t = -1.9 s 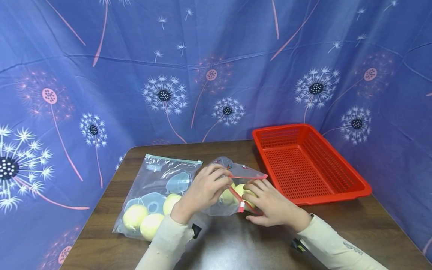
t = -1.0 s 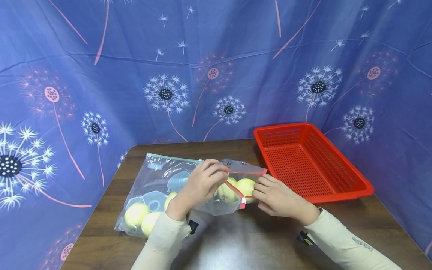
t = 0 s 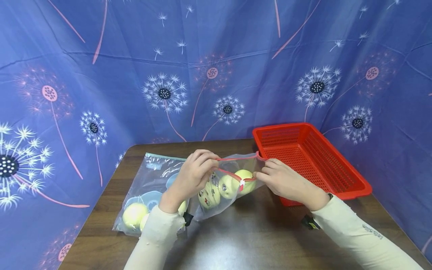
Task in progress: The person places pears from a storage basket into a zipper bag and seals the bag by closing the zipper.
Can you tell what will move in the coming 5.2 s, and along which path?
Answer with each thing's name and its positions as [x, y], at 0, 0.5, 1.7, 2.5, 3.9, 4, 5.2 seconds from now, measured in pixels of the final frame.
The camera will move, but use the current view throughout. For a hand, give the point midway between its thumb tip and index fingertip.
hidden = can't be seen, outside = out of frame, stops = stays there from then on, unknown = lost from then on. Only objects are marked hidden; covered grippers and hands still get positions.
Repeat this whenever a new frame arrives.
clear red-zipper bag of pears: [225, 185] [227, 185] [233, 186] [233, 187] [236, 185] stops
left hand: [220, 168] [219, 165] [220, 157] [221, 156] [234, 176] stops
right hand: [265, 178] [264, 171] [260, 167] [255, 166] [253, 167] [254, 167] [266, 143]

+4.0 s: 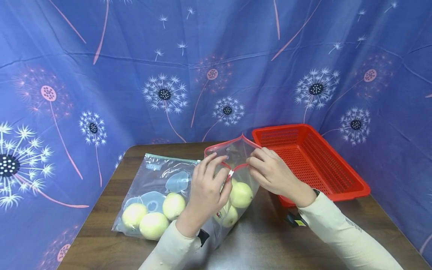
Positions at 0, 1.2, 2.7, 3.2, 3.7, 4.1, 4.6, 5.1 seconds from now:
clear red-zipper bag of pears: [236, 185] [236, 183] [232, 178] [230, 175] [233, 178] [233, 177] [233, 175] [227, 176]
left hand: [233, 175] [230, 175] [212, 168] [198, 161] [194, 161] [194, 161] [197, 162] [198, 161]
right hand: [253, 167] [265, 143] [268, 152] [279, 156] [287, 157] [286, 156] [270, 156] [235, 170]

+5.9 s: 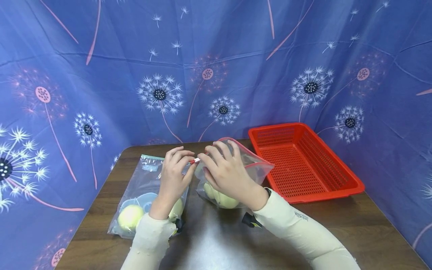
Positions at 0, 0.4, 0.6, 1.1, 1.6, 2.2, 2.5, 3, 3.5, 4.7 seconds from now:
left hand: [199, 163] [203, 167] [204, 168] [201, 167] [202, 167] [204, 168] [204, 169] [203, 170] [200, 169] [191, 168]
right hand: [206, 162] [208, 163] [208, 164] [208, 165] [206, 165] [209, 167] [211, 168] [216, 168] [225, 167] [255, 167]

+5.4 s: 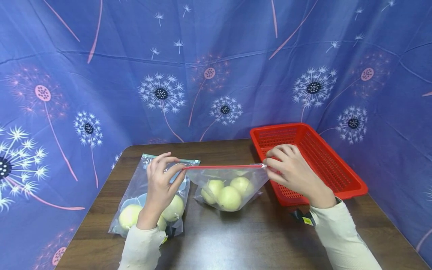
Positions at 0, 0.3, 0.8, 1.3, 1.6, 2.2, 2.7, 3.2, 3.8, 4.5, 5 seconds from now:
clear red-zipper bag of pears: [227, 186] [228, 186] [228, 186] [227, 186] [227, 188] [225, 189] [224, 188] [224, 187] [223, 180] [222, 176] hidden
left hand: [189, 171] [186, 170] [184, 171] [186, 170] [185, 171] [184, 170] [183, 160] [185, 154] [186, 148] [191, 148] unknown
right hand: [273, 167] [278, 166] [284, 165] [281, 167] [275, 169] [264, 174] [265, 167] [259, 158] [254, 148] [247, 146] unknown

